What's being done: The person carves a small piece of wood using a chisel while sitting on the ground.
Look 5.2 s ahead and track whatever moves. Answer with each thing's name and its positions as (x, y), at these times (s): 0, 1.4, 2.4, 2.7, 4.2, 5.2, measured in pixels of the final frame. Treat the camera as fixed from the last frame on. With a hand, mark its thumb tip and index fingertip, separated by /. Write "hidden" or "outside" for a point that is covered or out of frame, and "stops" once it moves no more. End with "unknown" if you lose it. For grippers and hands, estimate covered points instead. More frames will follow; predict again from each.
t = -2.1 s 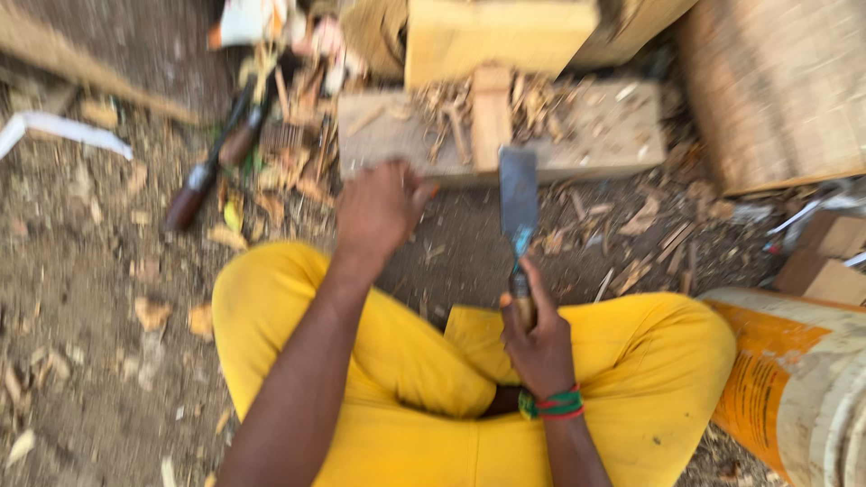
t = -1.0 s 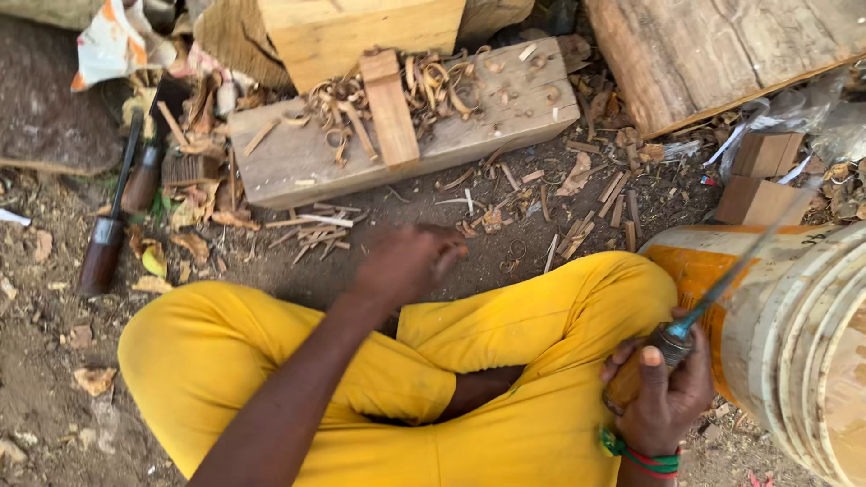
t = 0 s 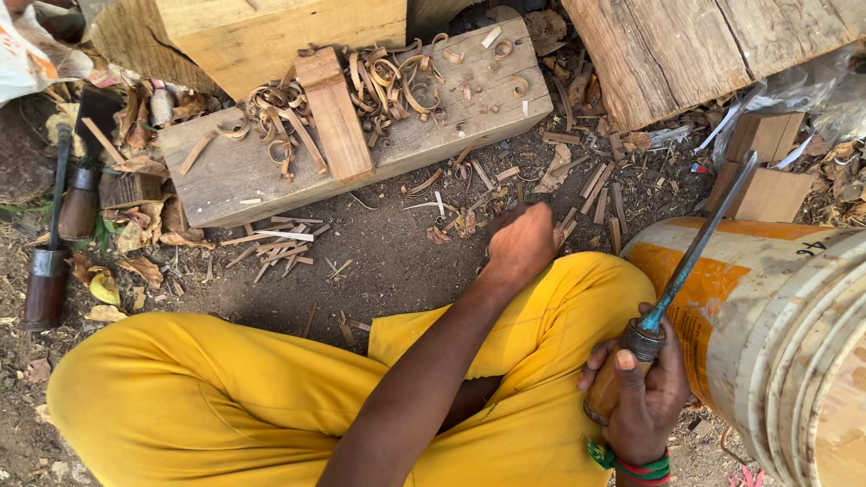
wide flat chisel with blue neck and wooden handle: (663, 300) (627, 255) (620, 259) (620, 259) (617, 267) (613, 264)
small thin wood strip: hidden (306, 127) (354, 123) (355, 124) (310, 154) (340, 121)
left hand: (548, 235)/(544, 229) (309, 134)/(294, 95) (352, 162)/(355, 144) (337, 152)/(343, 130) (285, 140)/(297, 116) (341, 156)/(344, 142)
right hand: (627, 349)/(638, 306) (606, 321)/(619, 289) (595, 319)/(613, 287) (595, 320)/(614, 289) (589, 324)/(609, 295) (586, 321)/(609, 287)

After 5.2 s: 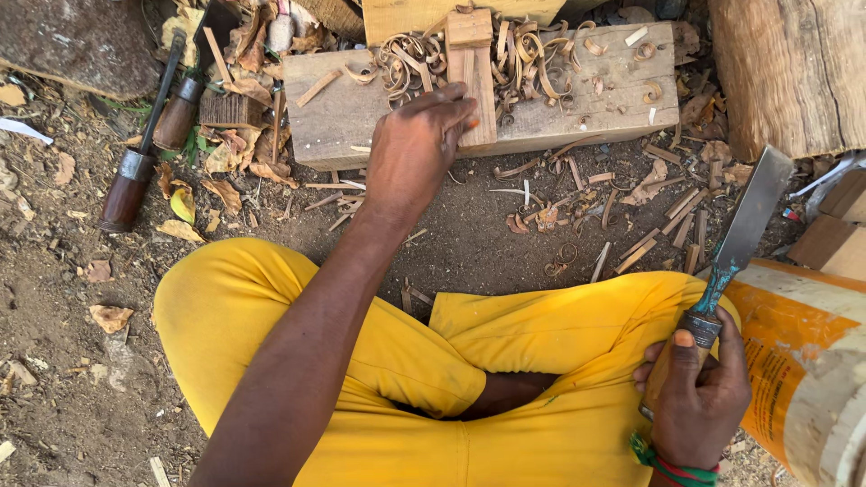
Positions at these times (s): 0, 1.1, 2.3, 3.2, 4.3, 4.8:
wide flat chisel with blue neck and wooden handle: (717, 281) (495, 229) (501, 231) (493, 226) (488, 224) (488, 221)
small thin wood strip: (470, 81) (456, 72) (460, 73) (465, 75) (464, 72) (452, 79)
left hand: (459, 117)/(466, 104) (444, 121)/(464, 90) (450, 117)/(463, 96) (443, 127)/(472, 96) (442, 125)/(469, 88) (445, 132)/(463, 94)
right hand: (680, 330)/(700, 303) (489, 302)/(512, 258) (493, 297)/(515, 255) (486, 297)/(506, 255) (483, 292)/(498, 246) (479, 292)/(492, 243)

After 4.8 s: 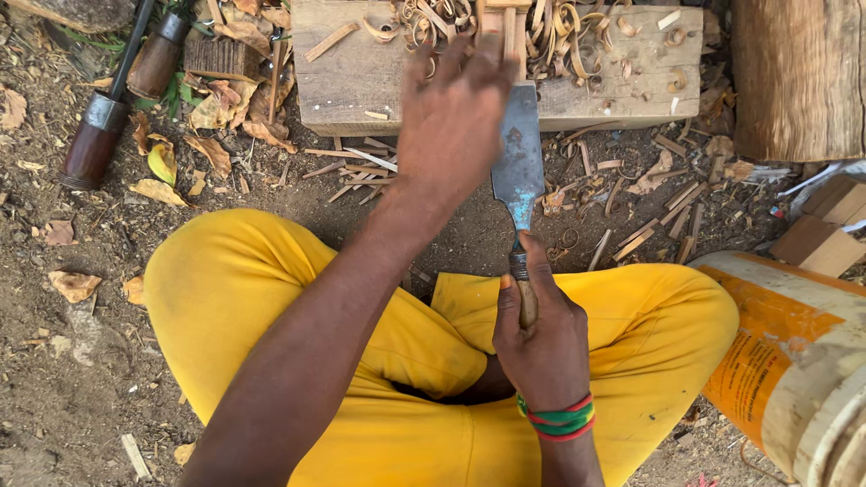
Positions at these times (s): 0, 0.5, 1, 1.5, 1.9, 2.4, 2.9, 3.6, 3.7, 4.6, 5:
wide flat chisel with blue neck and wooden handle: (521, 208) (517, 199) (513, 150) (617, 188) (563, 208) (528, 212) (531, 212) (505, 216) (506, 215) (508, 208) (506, 181)
left hand: (476, 106)/(502, 65) (516, 190)/(523, 150) (510, 150)/(530, 98) (447, 58)/(482, 33) (474, 103)/(506, 68) (475, 81)/(494, 67) (474, 79)/(498, 68) (455, 94)/(496, 71) (456, 95)/(499, 68) (479, 103)/(508, 66) (510, 166)/(516, 132)
right hand: (506, 283)/(523, 233) (503, 275)/(521, 236) (501, 220)/(519, 170) (582, 248)/(617, 199) (535, 280)/(565, 236) (508, 287)/(535, 239) (512, 286)/(537, 240) (493, 292)/(516, 244) (493, 287)/(517, 241) (497, 274)/(510, 236) (495, 258)/(515, 215)

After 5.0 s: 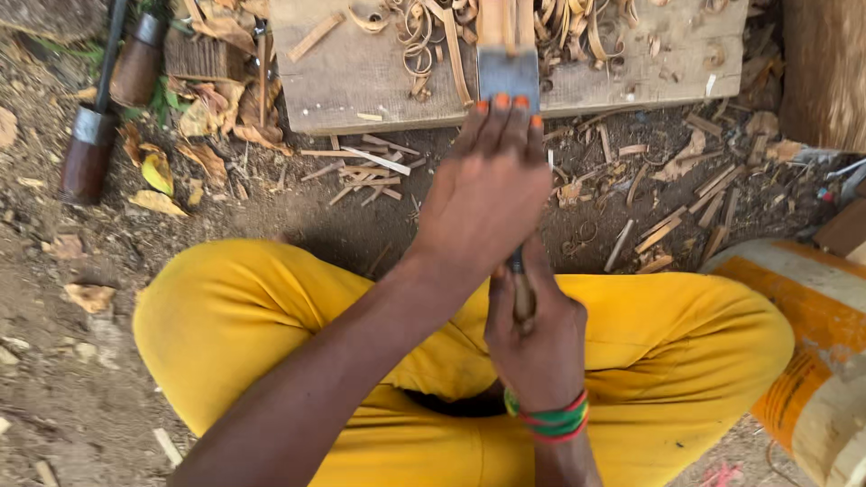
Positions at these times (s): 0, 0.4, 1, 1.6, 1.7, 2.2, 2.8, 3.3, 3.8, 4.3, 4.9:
wide flat chisel with blue neck and wooden handle: (514, 189) (507, 134) (578, 243) (552, 230) (551, 233) (530, 229) (520, 233) (522, 228) (520, 223) (512, 144) (584, 228)
small thin wood strip: (510, 24) (510, 31) (509, 41) (508, 36) (506, 37) (510, 38) (508, 42) (509, 41) (511, 51) stops
left hand: (519, 171)/(525, 132) (491, 110)/(508, 80) (488, 98)/(515, 73) (489, 85)/(505, 62) (476, 85)/(505, 62) (475, 100)/(507, 64) (474, 99)/(510, 63) (474, 93)/(505, 62) (480, 110)/(496, 93) (510, 108)/(512, 93) (482, 78)/(513, 54)
right hand: (503, 275)/(525, 227) (500, 212)/(520, 166) (556, 317)/(579, 273) (534, 304)/(559, 258) (533, 307)/(559, 260) (521, 307)/(543, 259) (508, 311)/(528, 263) (512, 306)/(532, 259) (505, 297)/(522, 246) (496, 230)/(514, 174) (557, 306)/(586, 253)

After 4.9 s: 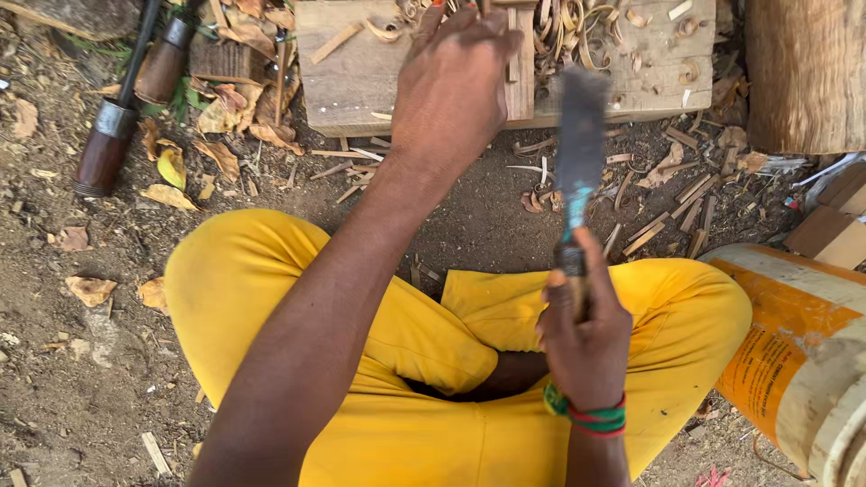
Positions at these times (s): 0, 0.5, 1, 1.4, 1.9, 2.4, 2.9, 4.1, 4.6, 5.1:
wide flat chisel with blue neck and wooden handle: (576, 203) (536, 204) (532, 197) (520, 157) (503, 122) (570, 203) (545, 203) (548, 208) (534, 206) (525, 202)
small thin wood strip: (513, 47) (516, 37) (514, 36) (512, 34) (510, 31) (508, 28) (509, 34) stops
left hand: (484, 66)/(513, 45) (480, 77)/(510, 45) (481, 76)/(510, 38) (512, 147)/(519, 106) (501, 118)/(526, 73) (473, 95)/(507, 57) (483, 77)/(503, 55) (479, 79)/(508, 54) (476, 85)/(512, 47) (469, 79)/(513, 40)
right hand: (552, 274)/(578, 227) (523, 276)/(540, 236) (520, 271)/(535, 227) (510, 233)/(529, 184) (485, 201)/(506, 160) (544, 272)/(571, 229) (527, 279)/(552, 228) (531, 278)/(553, 238) (522, 275)/(543, 235) (514, 276)/(536, 234)

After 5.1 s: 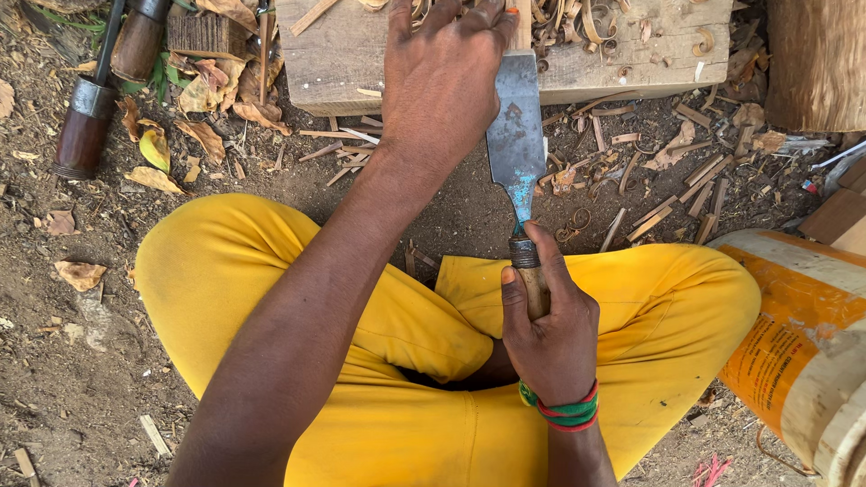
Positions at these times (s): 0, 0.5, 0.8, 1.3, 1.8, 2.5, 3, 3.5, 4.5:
wide flat chisel with blue neck and wooden handle: (520, 192) (521, 187) (521, 157) (583, 159) (532, 203) (526, 200) (520, 196) (519, 191) (563, 145)
left hand: (461, 59)/(509, 15) (486, 145)/(492, 152) (524, 118)/(531, 70) (465, 41)/outside (492, 49)/(515, 26) (484, 53)/(512, 24) (474, 61)/(512, 23) (477, 63)/(512, 16) (481, 20)/outside
right hand: (508, 270)/(531, 225) (505, 265)/(521, 213) (503, 235)/(532, 183) (550, 231)/(568, 187) (519, 278)/(537, 236) (513, 274)/(532, 227) (507, 273)/(527, 226) (507, 269)/(524, 219) (534, 217)/(550, 175)

